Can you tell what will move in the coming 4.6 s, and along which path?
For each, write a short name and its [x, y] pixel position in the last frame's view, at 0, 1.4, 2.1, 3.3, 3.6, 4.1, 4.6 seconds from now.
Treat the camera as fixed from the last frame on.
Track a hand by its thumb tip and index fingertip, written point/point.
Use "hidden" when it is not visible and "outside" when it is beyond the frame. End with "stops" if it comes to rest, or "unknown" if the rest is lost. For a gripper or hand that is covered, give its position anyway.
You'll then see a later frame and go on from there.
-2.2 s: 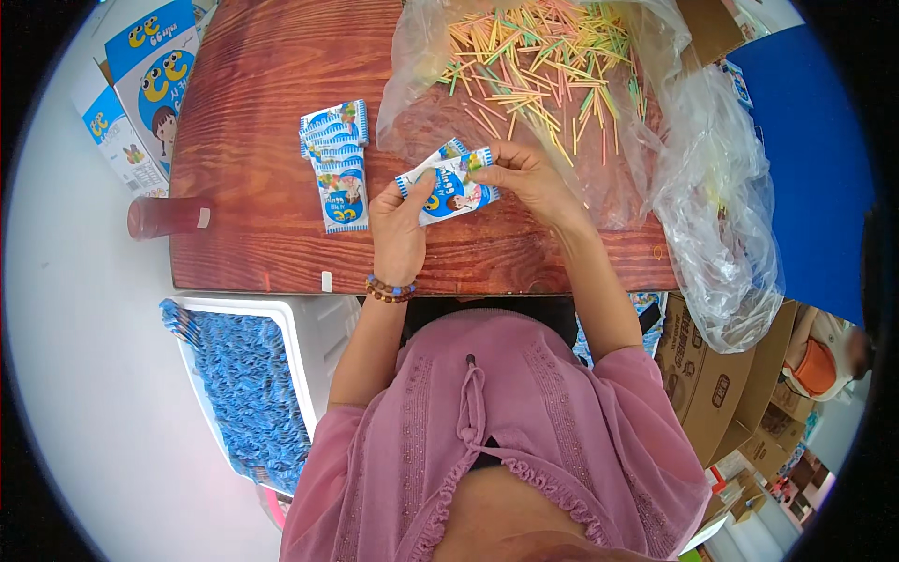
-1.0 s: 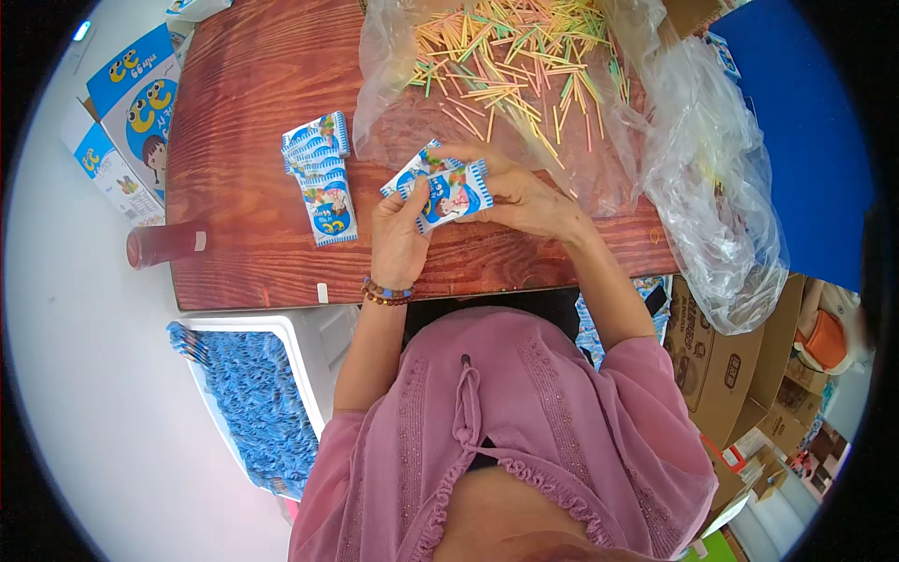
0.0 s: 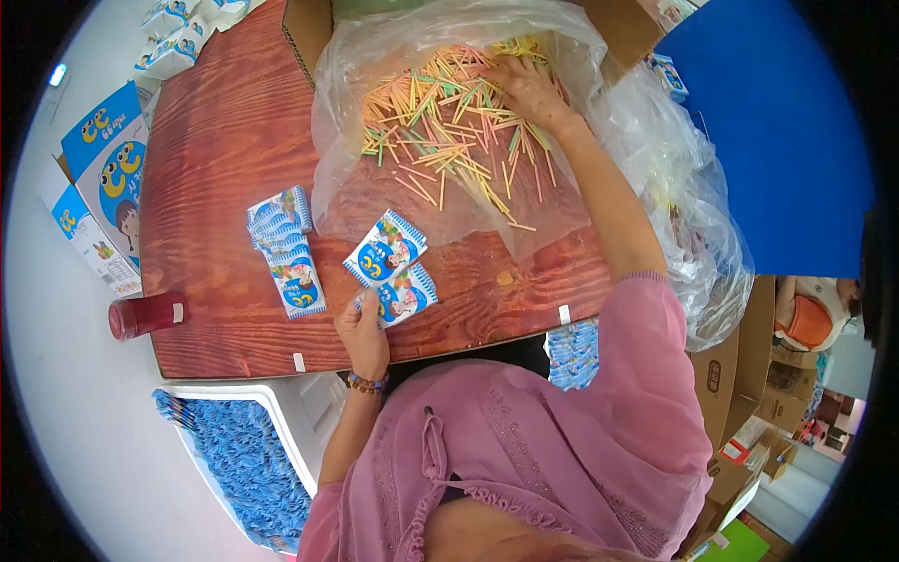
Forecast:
blue and white candy packet: [402, 296] [406, 294] [409, 293] [399, 285] [413, 235] [398, 234] [366, 242]
bunch of yellow candy sticks: hidden hidden [487, 71] [506, 148] [487, 162] [438, 201] hidden
left hand: [368, 295]/[380, 292] [376, 294]/[383, 287] [379, 292]/[386, 285] [365, 283]/[381, 279] [372, 239]/[392, 233] [362, 236]/[381, 227] [343, 239]/[359, 216]
right hand: [510, 92]/[488, 71] [497, 74]/[487, 52] [486, 83]/[477, 70] [498, 145]/[490, 146] [499, 142]/[467, 129] [449, 186]/[423, 165] [393, 253]/[369, 208]

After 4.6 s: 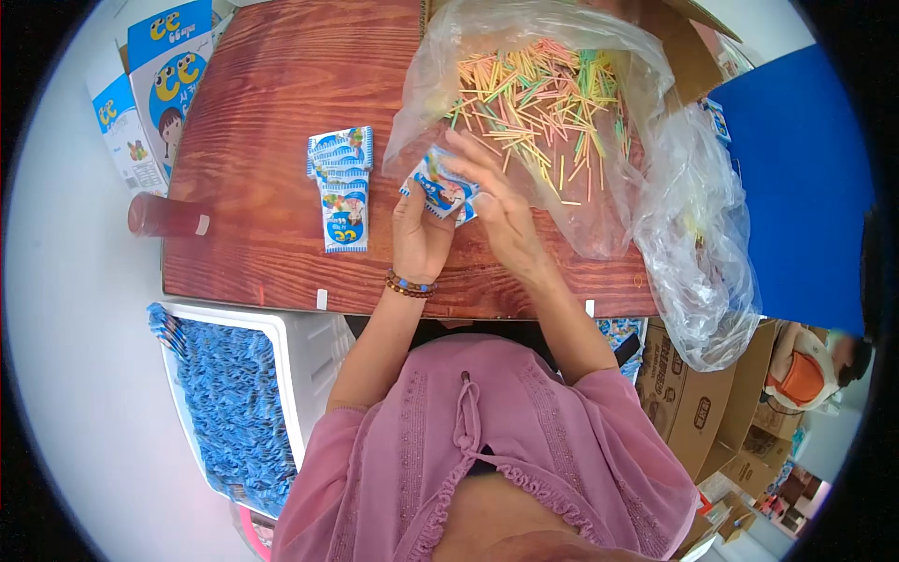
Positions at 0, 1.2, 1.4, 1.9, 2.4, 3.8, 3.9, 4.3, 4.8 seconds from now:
blue and white candy packet: [441, 184] [347, 229] stops
blue and white candy packet: [437, 204] [437, 204] [439, 209] [446, 206] [442, 201] [451, 207] [453, 209] [461, 206] [447, 214]
left hand: [411, 181]/[430, 165] [351, 249]/[320, 232] [399, 242]/[381, 221] [424, 205]/[415, 192] [421, 200]/[416, 196] [419, 199]/[435, 197] [422, 200]/[438, 196] [426, 197]/[439, 201] [422, 200]/[436, 206]
right hand: [474, 195]/[456, 152] [429, 187]/[434, 177] [460, 194]/[468, 166] [464, 182]/[469, 170] [469, 183]/[467, 180] [475, 231]/[463, 209] [474, 232]/[460, 210] [496, 210]/[482, 196] [584, 82]/[601, 95]

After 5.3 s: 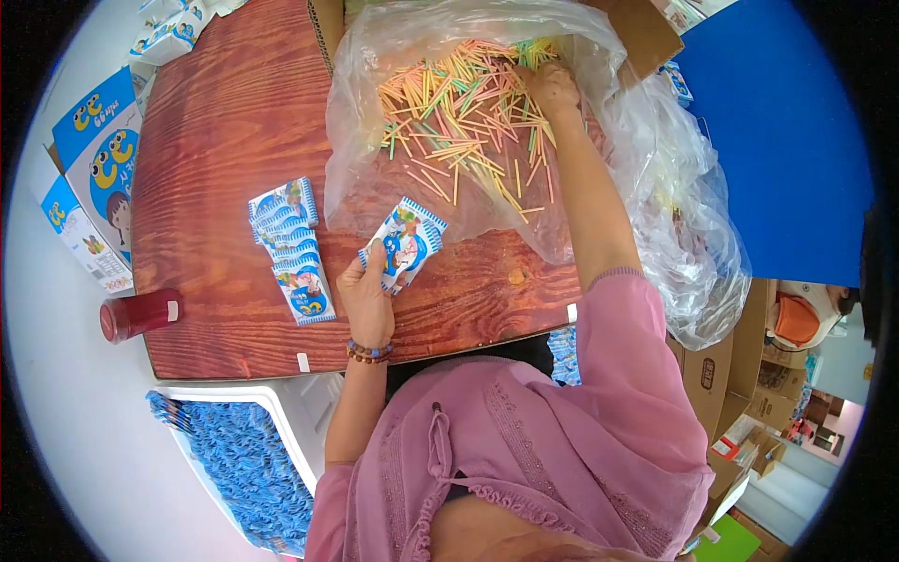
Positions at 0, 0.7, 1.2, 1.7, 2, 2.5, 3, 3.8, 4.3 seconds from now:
blue and white candy packet: [405, 250] [405, 250] [406, 251] [402, 252] [402, 251] [405, 250] [404, 253] [427, 226] [409, 226]
bunch of green and yellow candy sticks: hidden hidden [538, 66] [532, 70] [506, 98] [503, 111] [529, 117] [523, 144] [467, 197]
left hand: [372, 245]/[388, 246] [373, 248]/[387, 247] [376, 245]/[389, 244] [374, 247]/[387, 246] [373, 247]/[388, 245] [375, 246]/[389, 244] [369, 246]/[385, 246] [389, 226]/[408, 221] [373, 228]/[391, 222]
right hand: [512, 66]/[545, 75] [517, 82]/[526, 78] [527, 80]/[535, 75] [523, 83]/[526, 83] [497, 105]/[498, 96] [490, 120]/[493, 111] [537, 100]/[509, 91] [531, 130]/[497, 115] [475, 186]/[439, 159]

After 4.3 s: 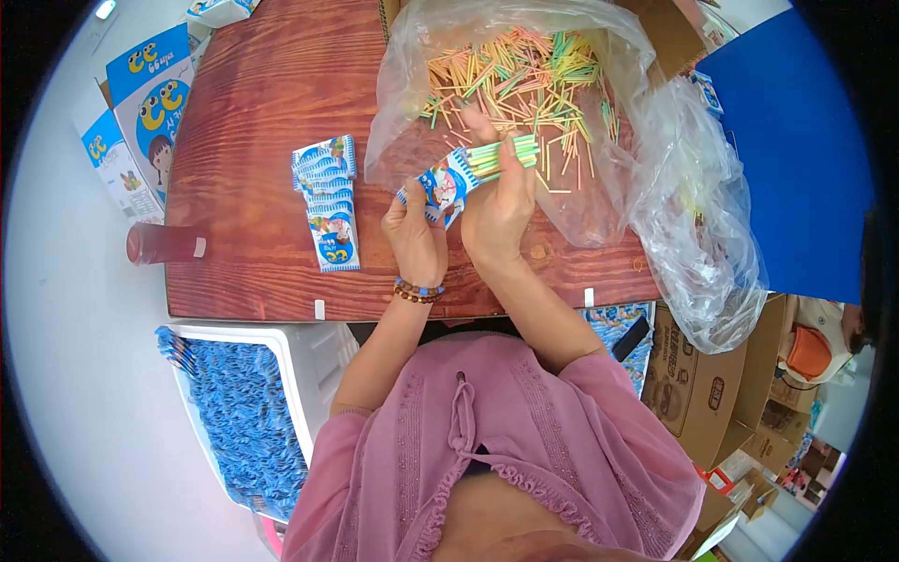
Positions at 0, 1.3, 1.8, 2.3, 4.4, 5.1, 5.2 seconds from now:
blue and white candy packet: [444, 184] [391, 188] [357, 200] [333, 220] [361, 270] [339, 248] [339, 246]
blue and white candy packet: [440, 192] [440, 192] [440, 192] [440, 192] [440, 192] [459, 193] [462, 190]
bunch of green and yellow candy sticks: [500, 156] [398, 173] hidden hidden hidden hidden hidden
left hand: [410, 182]/[428, 179] [355, 202]/[377, 189] [328, 216]/[339, 191] [311, 233]/[322, 211] [354, 281]/[347, 263] [358, 262]/[316, 245] [362, 259]/[316, 244]
right hand: [509, 146]/[479, 121] [549, 156]/[559, 159] [567, 156]/[571, 152] [576, 138]/[576, 133] [371, 254]/[373, 254] [463, 159]/[466, 151] [472, 163]/[479, 148]

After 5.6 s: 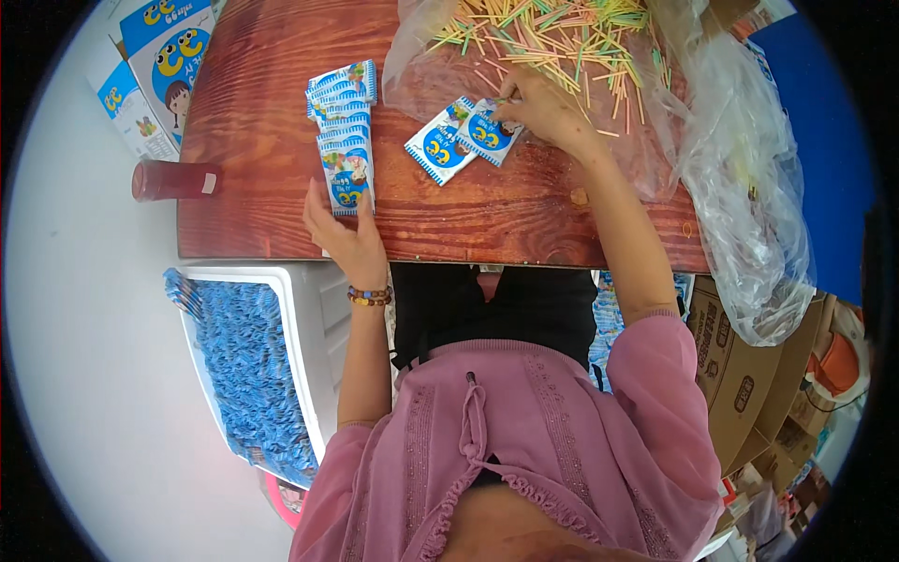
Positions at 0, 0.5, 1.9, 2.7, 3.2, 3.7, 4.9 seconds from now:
blue and white candy packet: [490, 131] [490, 141] [496, 170] [460, 149] [457, 157] [456, 177] [463, 179]
left hand: [367, 195]/[316, 182] [466, 196]/[453, 166] [456, 165]/[464, 160] [432, 147]/[447, 146] [423, 154]/[444, 153] [419, 166]/[441, 157] [429, 168]/[448, 160]
right hand: [494, 110]/[505, 96] [512, 123]/[504, 102] [532, 162]/[524, 161] [560, 93]/[550, 90] [619, 16]/outside [616, 20]/[598, 1] [565, 37]/[548, 14]

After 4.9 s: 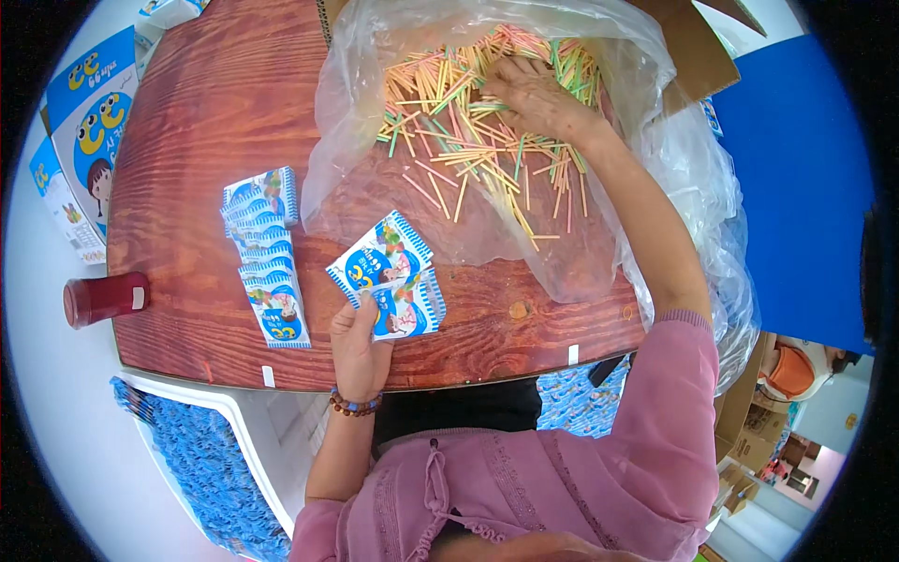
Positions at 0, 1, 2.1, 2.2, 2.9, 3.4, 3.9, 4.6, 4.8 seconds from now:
blue and white candy packet: [400, 309] [395, 298] [438, 264] [442, 258] [435, 263] [402, 259] [348, 320] [280, 332] [283, 334]
bunch of green and yellow candy sticks: hidden [550, 118] [558, 190] [548, 209] [493, 257] hidden hidden hidden hidden
left hand: [364, 297]/[383, 287] [364, 291]/[376, 277] [389, 272]/[406, 264] [394, 264]/[411, 258] [385, 269]/[394, 256] [368, 275]/[387, 250] [336, 324]/[329, 305] [296, 340]/[257, 327] [365, 305]/[337, 280]
right hand: [507, 113]/[489, 87] [534, 132]/[523, 122] [582, 174]/[565, 158] [575, 191]/[556, 174] [510, 259]/[488, 230] [455, 278]/[445, 239] [355, 309]/[353, 306] [387, 243]/[380, 214] [402, 239]/[398, 207]

